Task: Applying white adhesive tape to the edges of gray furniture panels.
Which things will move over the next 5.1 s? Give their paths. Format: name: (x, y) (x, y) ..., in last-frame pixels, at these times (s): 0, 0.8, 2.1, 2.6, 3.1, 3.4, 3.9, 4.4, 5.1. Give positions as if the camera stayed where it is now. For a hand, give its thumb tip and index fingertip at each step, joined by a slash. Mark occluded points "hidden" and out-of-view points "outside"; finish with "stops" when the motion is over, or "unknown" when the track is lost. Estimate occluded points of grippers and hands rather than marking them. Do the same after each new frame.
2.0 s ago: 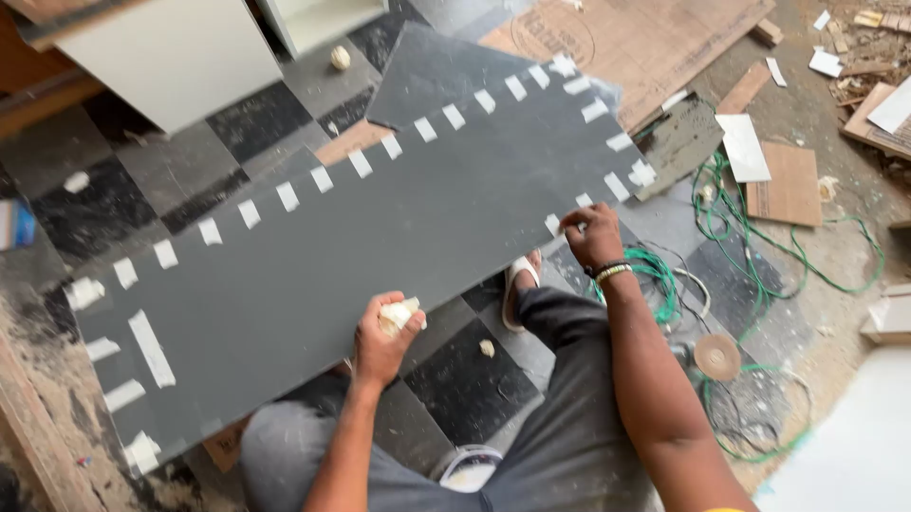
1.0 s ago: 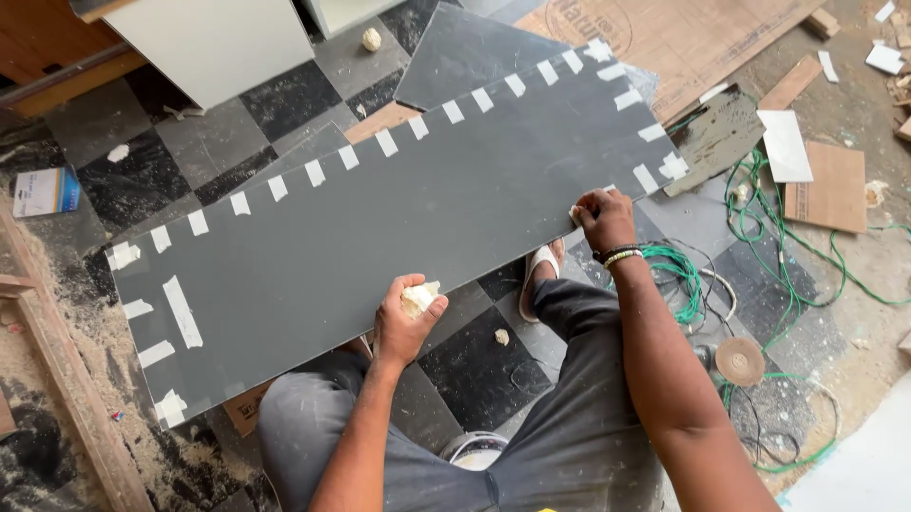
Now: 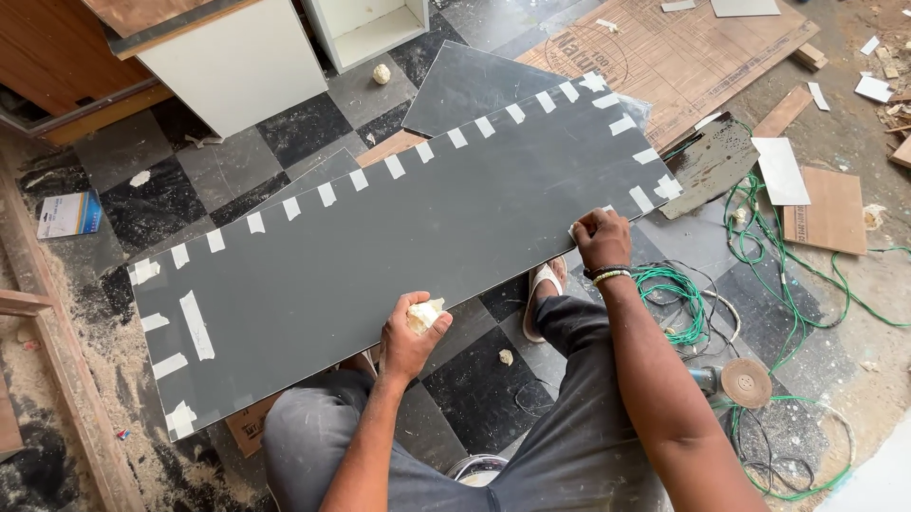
crumpled ball of white tape: (423, 316) (425, 314) (428, 318) (480, 356) (423, 323) (376, 298) (375, 296) stops
strip of white tape: (574, 232) (593, 241) (574, 247) (495, 312) hidden hidden hidden hidden hidden
left hand: (451, 317)/(427, 297) (452, 316)/(427, 295) (453, 322)/(432, 297) (490, 379)/(489, 314) (441, 333)/(430, 304) (400, 291)/(369, 276) (398, 289)/(368, 277) (397, 287)/(367, 274) (395, 282)/(366, 271)
right hand: (576, 225)/(581, 226) (609, 237)/(609, 247) (575, 246)/(573, 250) (498, 321)/(496, 313) (577, 236)/(575, 234) (613, 207)/(614, 193) (616, 213)/(613, 211) (608, 210)/(610, 208) (605, 203)/(612, 204)

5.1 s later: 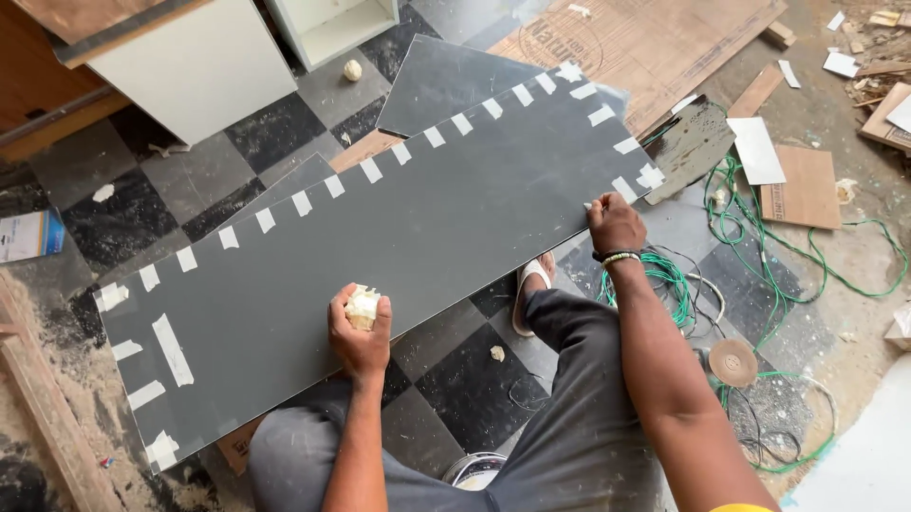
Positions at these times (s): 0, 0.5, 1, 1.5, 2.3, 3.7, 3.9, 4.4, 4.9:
crumpled ball of white tape: (362, 307) (362, 305) (362, 304) (363, 306) (432, 349) (361, 308) stops
strip of white tape: (589, 206) (604, 224) (592, 225) (579, 246) (456, 347) hidden hidden hidden hidden
left hand: (384, 298)/(353, 287) (387, 297)/(354, 285) (386, 295)/(352, 284) (383, 297)/(356, 286) (432, 341)/(440, 326) (359, 292)/(354, 294) stops
right hand: (595, 201)/(601, 202) (656, 210)/(648, 241) (593, 227)/(590, 226) (576, 245)/(579, 246) (455, 337)/(440, 309) (624, 188)/(625, 185) (621, 189)/(624, 187) (616, 185)/(619, 181) (622, 185)/(625, 177)

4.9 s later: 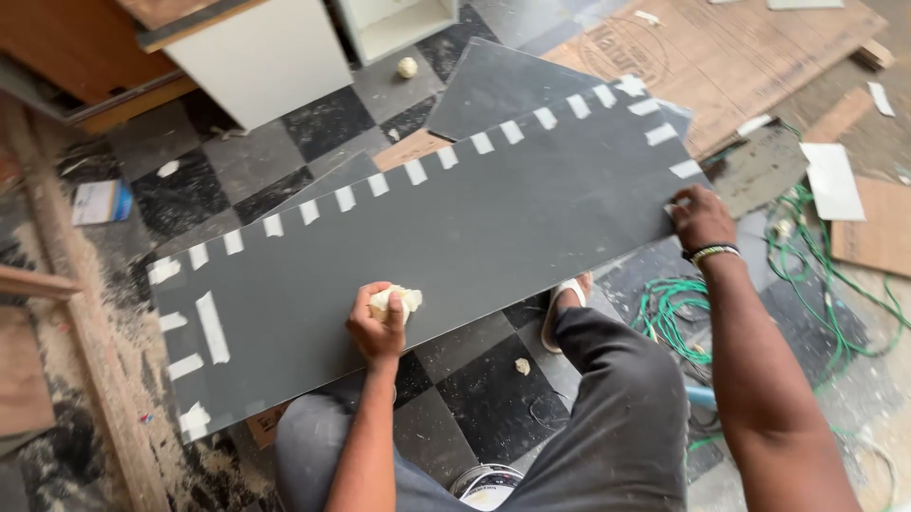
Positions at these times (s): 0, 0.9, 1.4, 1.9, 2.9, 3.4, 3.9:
long gray furniture panel with taped edges: (430, 259) (419, 269) (420, 263) (424, 267) (431, 257) (412, 273) (412, 273)
crumpled ball of white tape: (394, 303) (389, 300) (392, 298) (393, 299) (399, 334) (437, 341) (401, 355)
strip of white tape: (670, 210) (686, 229) (681, 223) (668, 236) (635, 242) (532, 310) (416, 337)
left hand: (395, 289)/(386, 286) (396, 288)/(385, 284) (395, 286)/(385, 283) (396, 285)/(385, 281) (391, 320)/(395, 314) (431, 334)/(410, 291) (396, 343)/(410, 311)
right hand: (674, 206)/(679, 198) (695, 237)/(695, 240) (720, 209)/(698, 225) (689, 230)/(661, 224) (644, 235)/(627, 236) (535, 310)/(533, 302) (412, 401)/(404, 344)

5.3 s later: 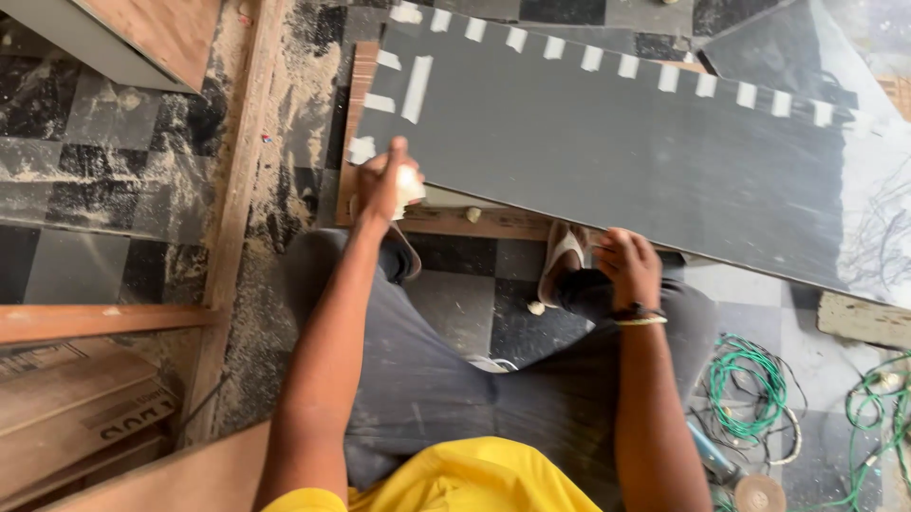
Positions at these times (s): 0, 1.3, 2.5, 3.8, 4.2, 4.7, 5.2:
long gray furniture panel with taped edges: (626, 149) (617, 156) (644, 196) (650, 171) (654, 186) (664, 176) (646, 193)
crumpled ball of white tape: (406, 186) (362, 239) (468, 316) (456, 354) (471, 352) (474, 353) (462, 349)
strip of white tape: (363, 151) (363, 151) (490, 320) (491, 323) (503, 346) (485, 371) (476, 326)
left hand: (402, 148)/(414, 167) (365, 203)/(362, 206) (483, 290)/(479, 282) (475, 337)/(478, 323) (488, 331)/(494, 319) (486, 330)/(488, 309) (471, 330)/(484, 320)
right hand: (622, 231)/(612, 232) (736, 242)/(726, 236) (504, 338)/(503, 302) (510, 313)/(514, 312) (515, 371)/(518, 355) (498, 383)/(503, 374) (488, 367)/(478, 335)

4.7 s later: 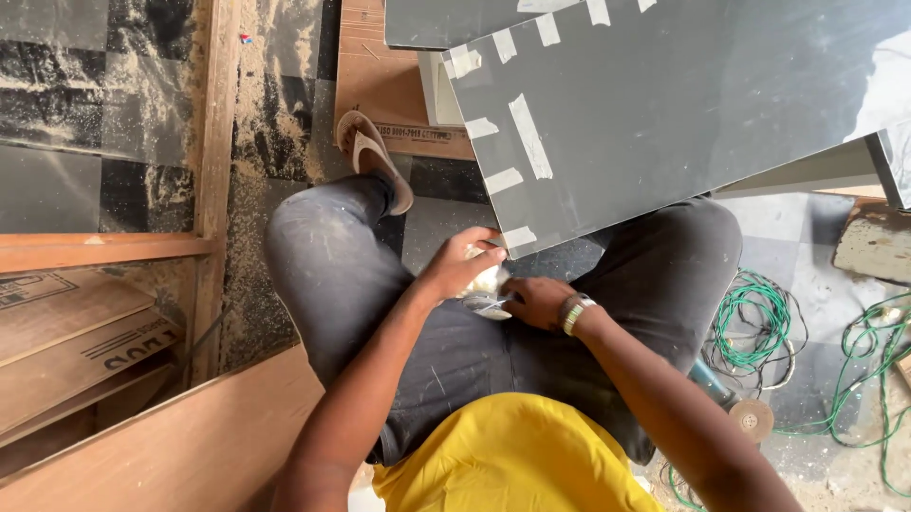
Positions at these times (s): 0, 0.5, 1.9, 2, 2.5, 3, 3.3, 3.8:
crumpled ball of white tape: (485, 279) (480, 270) (495, 285) (496, 286) (490, 281) (499, 263) (487, 262) (492, 267)
strip of white tape: (498, 296) (494, 251) hidden hidden hidden hidden hidden hidden
strip of white tape: (520, 238) (520, 238) (531, 242) (532, 243) (523, 238) (528, 240) (524, 239) (506, 251)
left hand: (499, 254)/(499, 234) (491, 250)/(503, 241) (525, 277)/(516, 254) (526, 277)/(518, 255) (516, 264)/(510, 248) (523, 261)/(523, 218) (512, 258)/(514, 223) (516, 266)/(516, 233)
right hand: (506, 310)/(509, 301) (506, 289)/(493, 258) (540, 265)/(542, 234) (541, 265)/(543, 234) (539, 238)/(540, 229) (544, 231)/(541, 230) (540, 243)/(544, 231) (511, 256)/(514, 252)

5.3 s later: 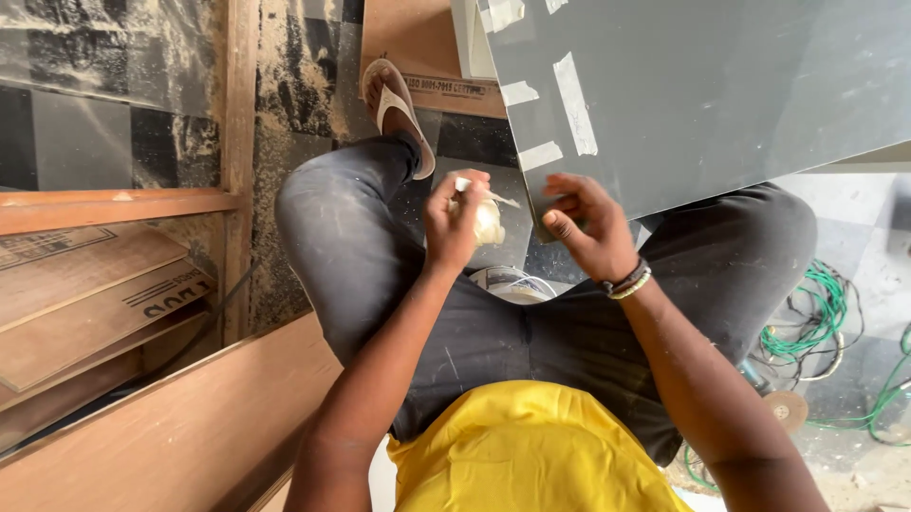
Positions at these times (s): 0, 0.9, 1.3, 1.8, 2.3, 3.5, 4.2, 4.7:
crumpled ball of white tape: (481, 219) (549, 228) (532, 226) (517, 253) (586, 233) (532, 244) (536, 242) (535, 235)
left hand: (472, 181)/(481, 178) (518, 232)/(539, 182) (544, 239)/(535, 192) (492, 218)/(530, 197) (558, 271)/(531, 192) (537, 214)/(543, 211) (545, 213)/(547, 206) (548, 212)/(541, 205)
right hand: (543, 215)/(549, 182) (560, 216)/(555, 159) (564, 209)/(538, 162) (506, 237)/(500, 215) (625, 187)/(575, 209) (570, 172)/(570, 164) (568, 178)/(564, 174) (569, 160)/(576, 157)

